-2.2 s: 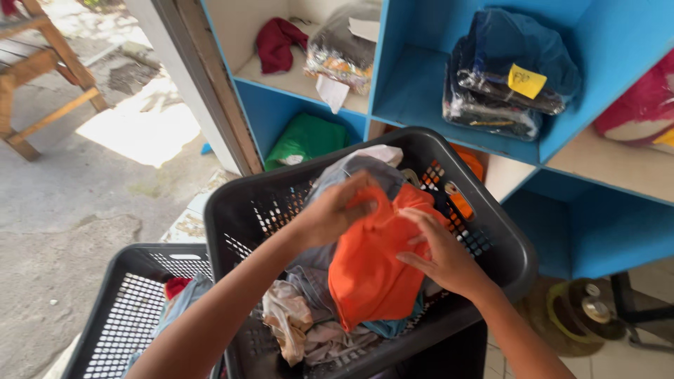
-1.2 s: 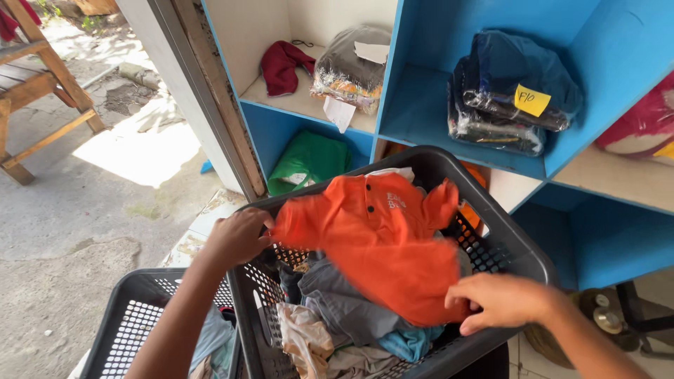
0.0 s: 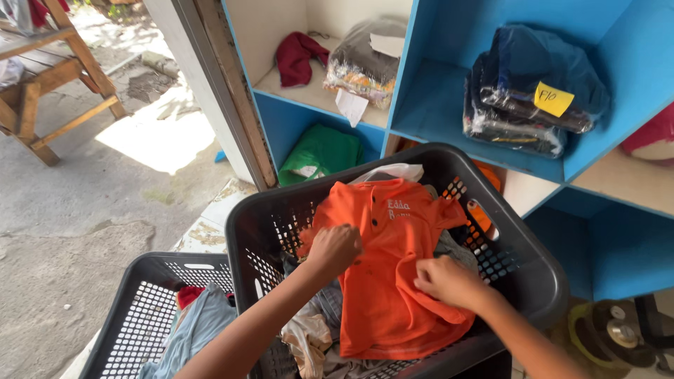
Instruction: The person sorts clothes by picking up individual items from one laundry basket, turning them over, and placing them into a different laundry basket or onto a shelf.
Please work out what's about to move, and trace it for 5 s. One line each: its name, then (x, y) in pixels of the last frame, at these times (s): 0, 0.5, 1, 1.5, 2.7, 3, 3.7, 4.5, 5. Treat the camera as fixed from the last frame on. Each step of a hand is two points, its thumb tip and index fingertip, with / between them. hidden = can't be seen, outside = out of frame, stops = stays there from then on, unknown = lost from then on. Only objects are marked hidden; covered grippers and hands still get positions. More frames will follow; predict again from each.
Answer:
orange polo shirt: (388, 268) (381, 280) (362, 280) (366, 237) (384, 286) (385, 266) (384, 217) (379, 221) (393, 234)
left hand: (351, 249)/(350, 247) (357, 279)/(357, 257) (329, 253)/(323, 234) (373, 241)/(365, 242) (381, 242)/(372, 232) (374, 180)/(372, 170) (370, 226)/(366, 217) (383, 251)/(373, 241) (359, 233)/(357, 227)
right hand: (416, 282)/(429, 281) (367, 251)/(372, 228) (359, 239)/(368, 229) (388, 228)/(391, 211) (393, 233)/(410, 227) (397, 170)/(420, 169) (384, 231)/(404, 229) (383, 240)/(391, 235) (433, 222)/(438, 222)

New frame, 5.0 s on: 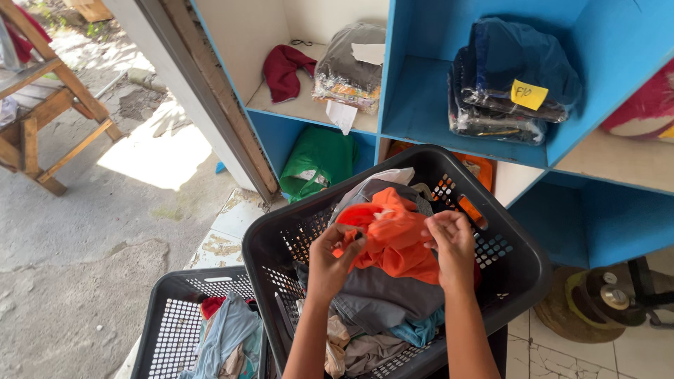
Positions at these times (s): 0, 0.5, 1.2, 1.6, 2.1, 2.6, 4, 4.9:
orange polo shirt: (395, 237) (388, 228) (383, 232) (380, 229) (381, 230) (392, 245) (385, 272) (389, 266)
left hand: (363, 241)/(361, 235) (374, 251)/(372, 245) (368, 240)/(358, 230) (381, 257)/(375, 247) (386, 258)/(370, 252) (385, 307)/(389, 286) (366, 243)/(373, 234) (387, 264)/(362, 213)
right hand: (431, 221)/(437, 220) (377, 244)/(381, 245) (396, 244)/(391, 242) (389, 247)/(388, 257) (392, 243)/(391, 247) (441, 227)/(440, 229) (414, 239)/(415, 226) (424, 243)/(418, 245)

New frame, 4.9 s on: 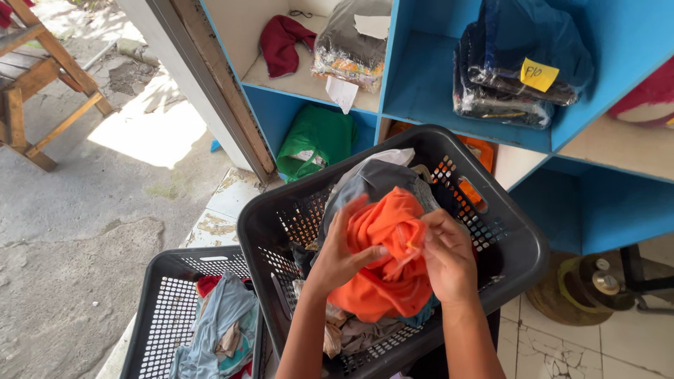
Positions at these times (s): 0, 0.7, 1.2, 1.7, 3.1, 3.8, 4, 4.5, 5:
orange polo shirt: (390, 253) (378, 268) (456, 218) (385, 262) (436, 222) (424, 249) (395, 249) (385, 249) (398, 254)
left hand: (388, 250)/(363, 198) (363, 223)/(361, 218) (358, 256)/(359, 238) (378, 243)/(369, 219) (365, 217)/(359, 209) (395, 212)/(404, 209) (366, 189)/(383, 190) (382, 220)/(377, 197) (396, 229)/(379, 207)
right hand: (426, 230)/(420, 232) (401, 238)/(399, 239) (587, 189)/(589, 189) (390, 242)/(394, 221) (498, 145)/(479, 140) (432, 185)/(418, 183) (436, 192)/(436, 172) (409, 204)/(427, 209) (447, 172)/(450, 189)

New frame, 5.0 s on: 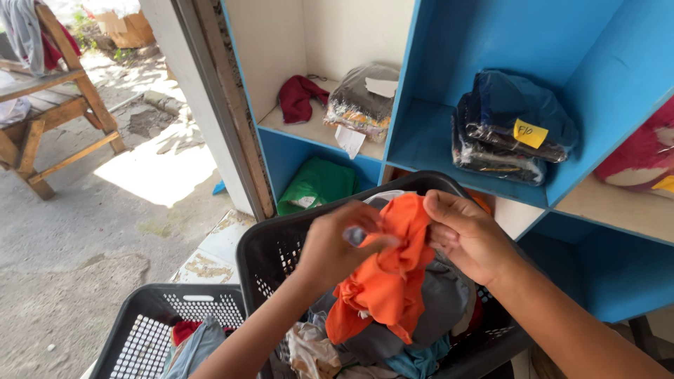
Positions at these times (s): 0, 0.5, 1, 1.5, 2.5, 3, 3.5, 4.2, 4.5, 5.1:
orange polo shirt: (390, 272) (388, 268) (380, 278) (408, 248) (388, 248) (415, 269) (362, 242) (369, 244) (434, 234) (385, 237)
left hand: (390, 247)/(375, 227) (367, 203)/(375, 216) (393, 250)/(392, 221) (368, 261)/(373, 238) (352, 245)/(347, 235) (385, 251)/(391, 253) (350, 183)/(366, 192) (347, 204)/(339, 194) (327, 199)/(315, 194) (360, 200)/(376, 198)
right hand: (436, 198)/(439, 214) (425, 202)/(428, 205) (400, 235)/(398, 240) (547, 135)/(540, 157) (435, 205)/(430, 202) (447, 220)/(442, 211) (391, 280)/(382, 253) (446, 216)/(442, 222) (530, 175)/(519, 186) (412, 247)/(424, 208)

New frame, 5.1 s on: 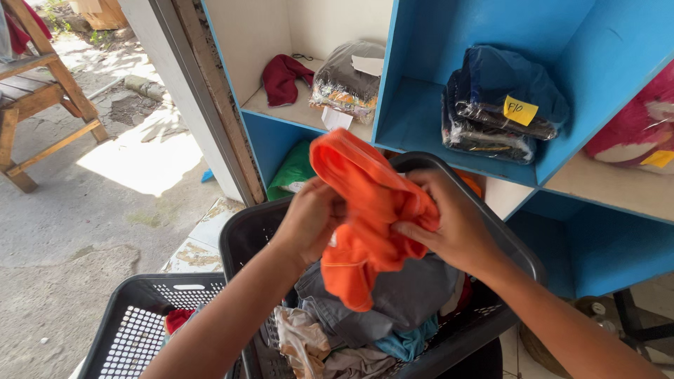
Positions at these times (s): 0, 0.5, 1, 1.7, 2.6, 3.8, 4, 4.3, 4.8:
orange polo shirt: (371, 216) (365, 243) (388, 213) (373, 240) (369, 238) (384, 232) (359, 264) (365, 263) (390, 228)
left hand: (343, 178)/(360, 176) (308, 201)/(293, 183) (281, 229)/(295, 213) (353, 249)/(348, 232) (346, 201)/(368, 200) (344, 220)/(357, 219) (331, 213)/(348, 217) (362, 248)/(338, 208) (333, 228)/(344, 220)
right hand: (398, 226)/(410, 185) (417, 221)/(419, 187) (486, 228)/(473, 209) (401, 221)/(392, 228) (379, 240)/(391, 199) (411, 194)/(426, 165) (380, 239)/(401, 196) (382, 242)/(387, 233) (453, 183)/(452, 179)

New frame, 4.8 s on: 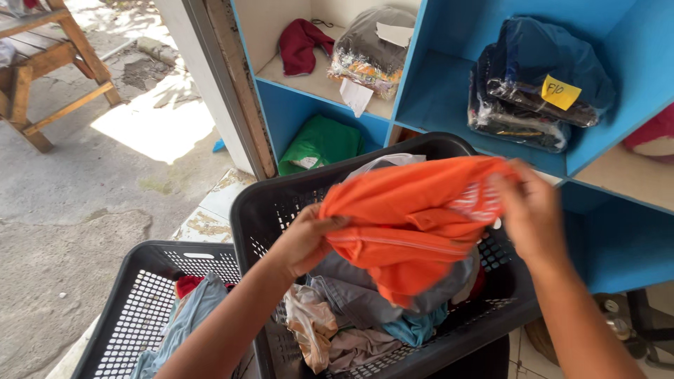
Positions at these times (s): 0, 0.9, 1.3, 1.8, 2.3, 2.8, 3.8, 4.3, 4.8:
orange polo shirt: (411, 221) (391, 228) (340, 269) (412, 274) (379, 244) (397, 254) (395, 258) (387, 240) (381, 251)
left hand: (350, 217)/(362, 208) (330, 218)/(341, 212) (359, 241)/(369, 230) (385, 265)/(371, 236) (334, 188)/(335, 176) (397, 234)/(379, 157) (385, 190)/(405, 177) (357, 180)/(342, 164) (374, 181)/(372, 179)
right hand: (486, 177)/(484, 171) (495, 198)/(491, 203) (381, 265)/(387, 233) (444, 217)/(422, 206) (443, 216)/(462, 183) (444, 208)/(428, 200) (396, 245)/(400, 226) (470, 166)/(465, 182) (415, 179)/(414, 168)

